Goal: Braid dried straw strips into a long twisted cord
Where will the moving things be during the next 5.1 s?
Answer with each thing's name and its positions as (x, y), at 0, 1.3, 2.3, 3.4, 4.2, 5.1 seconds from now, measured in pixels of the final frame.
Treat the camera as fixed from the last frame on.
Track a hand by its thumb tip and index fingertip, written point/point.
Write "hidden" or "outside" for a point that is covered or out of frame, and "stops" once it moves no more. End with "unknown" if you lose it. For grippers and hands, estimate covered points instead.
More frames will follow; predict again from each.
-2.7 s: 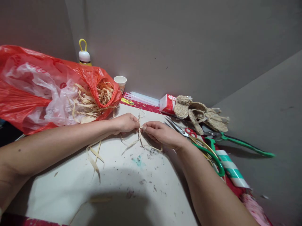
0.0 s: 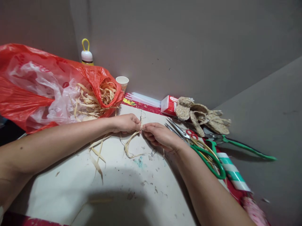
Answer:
left hand: (143, 130)/(142, 133) (140, 135)/(140, 138) (135, 126)/(130, 127) (143, 128)/(141, 134) (144, 131)/(141, 132) (146, 129)/(140, 130)
right hand: (143, 131)/(147, 133) (140, 129)/(149, 134) (142, 129)/(143, 133) (144, 133)/(143, 137) (146, 131)/(147, 139) (134, 160)/(141, 166)

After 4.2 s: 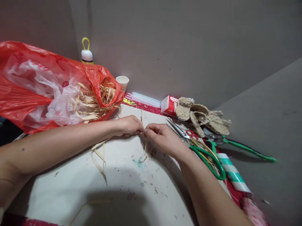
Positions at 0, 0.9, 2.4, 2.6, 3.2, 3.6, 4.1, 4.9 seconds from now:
left hand: (144, 131)/(141, 132) (147, 130)/(140, 131) (150, 131)/(142, 132) (150, 131)/(142, 131) (149, 131)/(143, 131) (148, 132)/(143, 134) (144, 127)/(139, 129) (110, 120)/(110, 120)
right hand: (146, 132)/(147, 139) (134, 161)/(141, 167) (144, 132)/(146, 135) (148, 131)/(150, 135) (147, 124)/(147, 128) (141, 126)/(145, 134) (143, 130)/(151, 134) (145, 130)/(153, 133)

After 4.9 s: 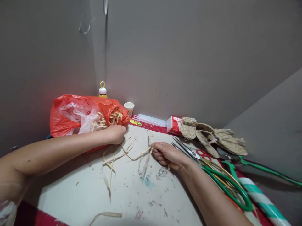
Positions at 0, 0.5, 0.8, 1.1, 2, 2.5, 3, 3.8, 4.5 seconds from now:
long dried straw strip: (106, 178) (109, 148) (110, 150) (111, 140) (128, 167) (131, 168) (134, 165) (135, 170) (140, 170)
left hand: (121, 138)/(122, 139) (131, 133)/(131, 132) (135, 134)/(131, 134) (136, 131)/(136, 130) (149, 147)/(147, 147) (150, 150)/(148, 148) (151, 149)/(148, 148) (152, 151)/(148, 150) (149, 148)/(148, 149)
right hand: (151, 148)/(159, 151) (151, 147)/(159, 151) (151, 147)/(159, 151) (151, 147)/(159, 151) (150, 145)/(156, 150) (149, 145)/(154, 151) (149, 145)/(153, 151) stops

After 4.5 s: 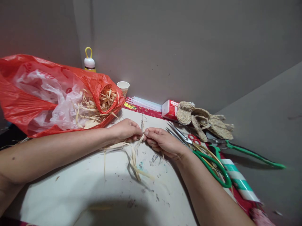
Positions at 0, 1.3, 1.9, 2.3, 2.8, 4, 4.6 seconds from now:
long dried straw strip: (132, 159) (114, 157) stops
right hand: (144, 131)/(147, 139) (138, 133)/(147, 140) (141, 137)/(148, 140) (141, 139)/(149, 142) (141, 138)/(147, 142) (137, 151)/(137, 159) (142, 129)/(142, 134)

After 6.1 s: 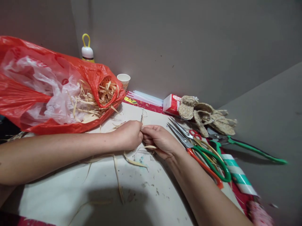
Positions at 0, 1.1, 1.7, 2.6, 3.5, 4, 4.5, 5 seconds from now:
braided straw cord: (142, 127) (143, 131) (144, 131) (143, 133) (143, 133) (143, 128) stops
right hand: (140, 129)/(150, 136) (144, 131)/(145, 138) (143, 131)/(145, 138) (146, 135)/(151, 142) (132, 182)/(133, 189) (142, 124)/(143, 131) (141, 128)/(146, 136) (144, 129)/(153, 136)

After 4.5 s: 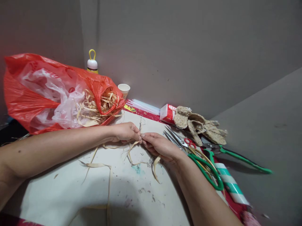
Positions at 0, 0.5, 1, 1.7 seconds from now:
thin dried straw strip: (95, 153) (95, 153) (95, 153) (96, 127)
left hand: (144, 142)/(142, 143) (138, 132)/(138, 135) (120, 122)/(119, 125) (128, 112)/(131, 115)
right hand: (140, 135)/(144, 143) (142, 136)/(150, 142) (144, 136)/(152, 142) (144, 136)/(153, 141)

